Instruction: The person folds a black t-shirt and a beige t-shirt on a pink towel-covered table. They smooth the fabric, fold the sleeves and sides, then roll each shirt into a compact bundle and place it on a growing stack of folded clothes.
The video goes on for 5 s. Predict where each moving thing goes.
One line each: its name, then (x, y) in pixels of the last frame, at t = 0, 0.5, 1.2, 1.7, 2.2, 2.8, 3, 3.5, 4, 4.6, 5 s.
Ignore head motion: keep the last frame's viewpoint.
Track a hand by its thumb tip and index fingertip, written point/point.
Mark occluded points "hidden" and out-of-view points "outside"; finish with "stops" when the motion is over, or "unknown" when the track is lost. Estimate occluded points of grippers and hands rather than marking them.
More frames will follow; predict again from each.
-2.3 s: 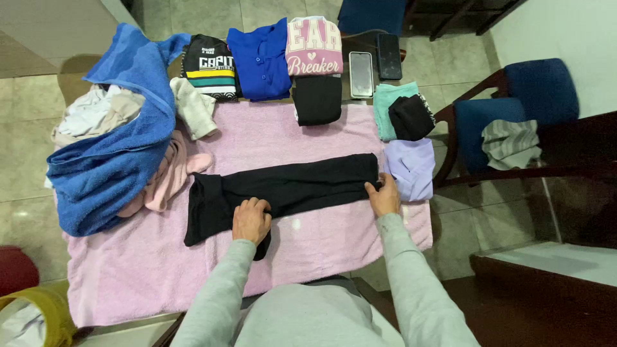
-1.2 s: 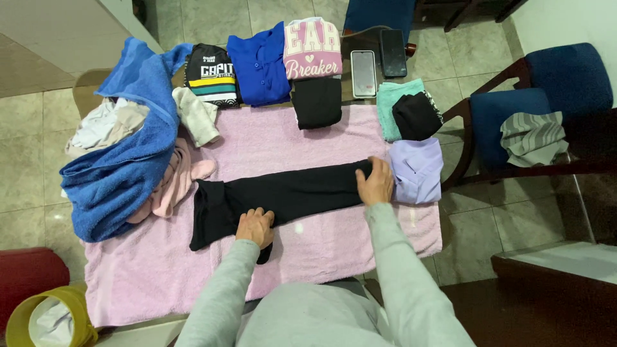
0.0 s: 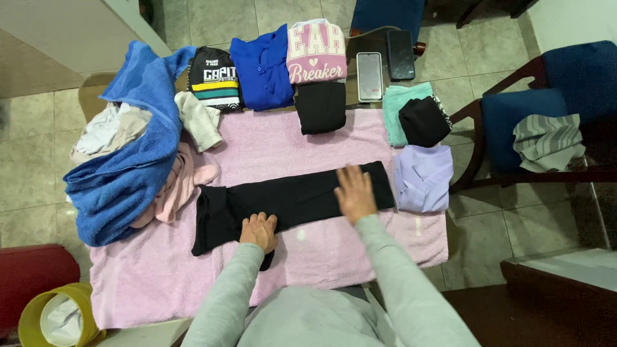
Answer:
left hand: (275, 237)/(272, 226) (275, 237)/(272, 223) (275, 236)/(271, 226) (275, 235)/(271, 222) (306, 218)/(300, 185) stops
right hand: (337, 189)/(339, 169) (359, 169)/(364, 167) (347, 182)/(353, 162) (356, 184)/(358, 166) (332, 202)/(342, 175) (349, 172)/(348, 168) (349, 168)/(348, 165) (349, 169)/(352, 166) (350, 161)/(353, 160) (348, 184)/(359, 163) (316, 199)/(324, 174)

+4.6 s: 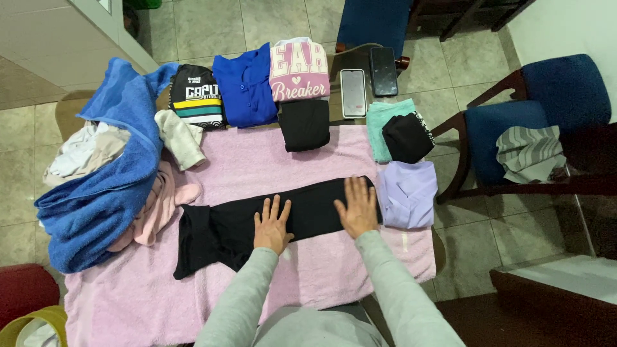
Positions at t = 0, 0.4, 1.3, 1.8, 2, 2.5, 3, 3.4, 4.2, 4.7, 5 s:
black garment: (275, 218) (275, 218) (277, 218) (271, 221) (273, 221) (274, 221) (273, 221) (274, 221) (262, 229) (261, 231) (265, 229)
left hand: (292, 236)/(289, 202) (292, 237)/(289, 202) (284, 222)/(278, 199) (225, 224)/(207, 208) (209, 232)/(194, 215) (199, 237)/(185, 229) (200, 254)/(204, 242) (192, 254)/(194, 252) (223, 281)/(222, 255) (217, 280)/(224, 282) (224, 277)/(227, 270)
right hand: (334, 200)/(346, 179) (303, 216)/(310, 191) (309, 217)/(315, 194) (309, 218)/(319, 195) (309, 218)/(319, 194) (308, 218)/(318, 195) (309, 217)/(319, 194) (306, 220)/(305, 197) (243, 263)/(242, 252) (249, 286)/(238, 275) (247, 281)/(244, 260)

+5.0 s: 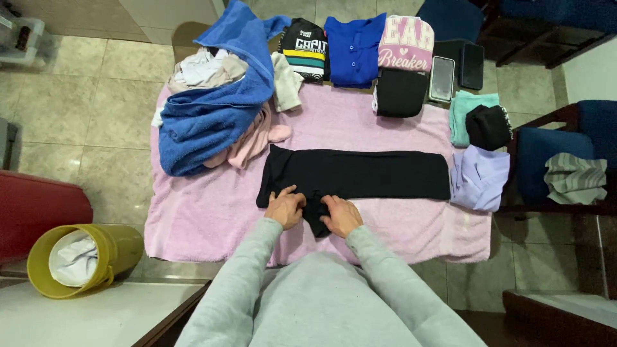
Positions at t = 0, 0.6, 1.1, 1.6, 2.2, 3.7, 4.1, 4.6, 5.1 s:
left hand: (301, 211)/(304, 207) (310, 227)/(310, 215) (305, 223)/(307, 209) (302, 215)/(307, 208) (298, 180)/(301, 183) (300, 182)/(297, 176) (302, 187)/(297, 179) (298, 179)/(297, 177) (308, 170)/(304, 152)
right hand: (322, 219)/(322, 201) (344, 212)/(346, 211) (339, 221)/(331, 217) (336, 200)/(327, 190) (330, 181)/(329, 176) (334, 166)/(335, 159) (332, 160)/(330, 155) (336, 180)/(341, 171) (336, 171)/(344, 160)

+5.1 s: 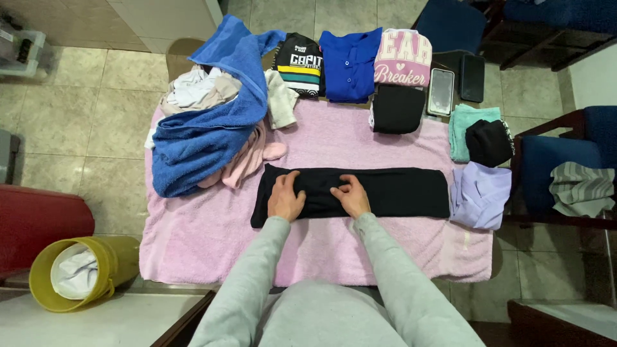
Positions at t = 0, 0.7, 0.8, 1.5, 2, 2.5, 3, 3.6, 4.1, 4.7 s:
left hand: (302, 193)/(297, 173) (323, 198)/(326, 187) (317, 200)/(320, 182) (278, 173)/(283, 168) (270, 170)/(266, 164) (319, 207)/(317, 184) (303, 209)/(314, 190) (319, 212)/(326, 210) (361, 194)/(364, 183) (342, 185)/(336, 166)
right hand: (331, 191)/(340, 179) (330, 187)/(334, 171) (330, 193)/(337, 173) (344, 202)/(348, 181) (344, 205)/(348, 182) (368, 197)/(373, 177) (403, 194)/(409, 176) (366, 200)/(368, 180) (375, 195)/(377, 175) (383, 187)/(386, 167)

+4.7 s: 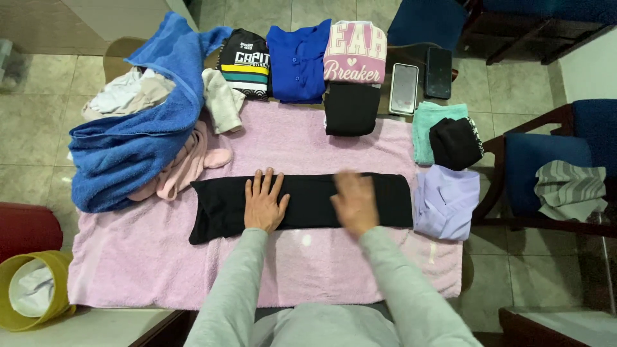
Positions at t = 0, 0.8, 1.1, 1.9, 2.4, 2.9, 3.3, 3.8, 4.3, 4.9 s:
black garment: (303, 202) (304, 201) (302, 200) (301, 202) (300, 202) (298, 202) (299, 201) (289, 202) (280, 201) (278, 201)
left hand: (289, 195)/(282, 175) (273, 196)/(266, 176) (224, 200)/(220, 181) (267, 207)/(261, 186) (284, 217)/(276, 195) (283, 217)/(275, 195) (291, 219)/(287, 194) (362, 200)/(350, 192) (336, 192)/(337, 191) (345, 196)/(332, 196)
right hand: (333, 197)/(336, 175) (351, 191)/(356, 169) (350, 190)/(356, 170) (381, 193)/(396, 173) (381, 197)/(394, 190) (383, 210)/(397, 204) (383, 209)/(396, 203) (355, 226)/(355, 212) (354, 213)/(359, 210) (357, 216)/(353, 207)

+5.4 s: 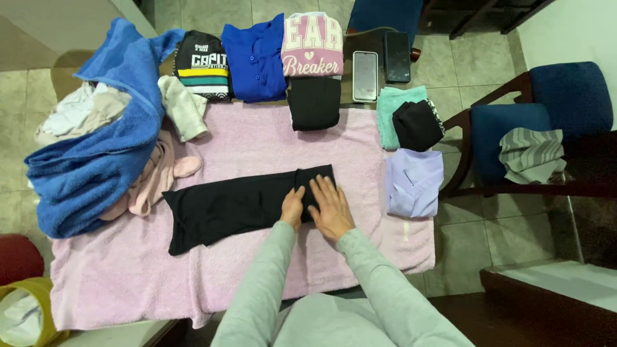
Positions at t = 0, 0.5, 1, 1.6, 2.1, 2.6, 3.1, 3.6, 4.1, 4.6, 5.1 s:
black garment: (254, 203) (251, 207) (254, 206) (253, 206) (249, 206) (233, 210) (226, 213) (224, 211) (227, 213) (221, 215) (207, 216)
left hand: (302, 186)/(298, 186) (308, 188)/(303, 187) (297, 197)/(288, 189) (310, 202)/(306, 180) (300, 220)/(303, 190) (292, 211)/(281, 195) (260, 222)/(255, 211) (244, 217)/(238, 215) (247, 230)/(241, 225) (255, 223)/(243, 197) (255, 235)/(230, 208)
right hand: (310, 206)/(311, 181) (306, 201)/(306, 178) (322, 192)/(323, 171) (325, 200)/(330, 175) (310, 202)/(314, 191) (282, 205)/(287, 193) (270, 220)/(270, 203) (268, 233)/(272, 221) (273, 232)/(273, 225) (262, 218)/(278, 202) (234, 220)/(244, 201)

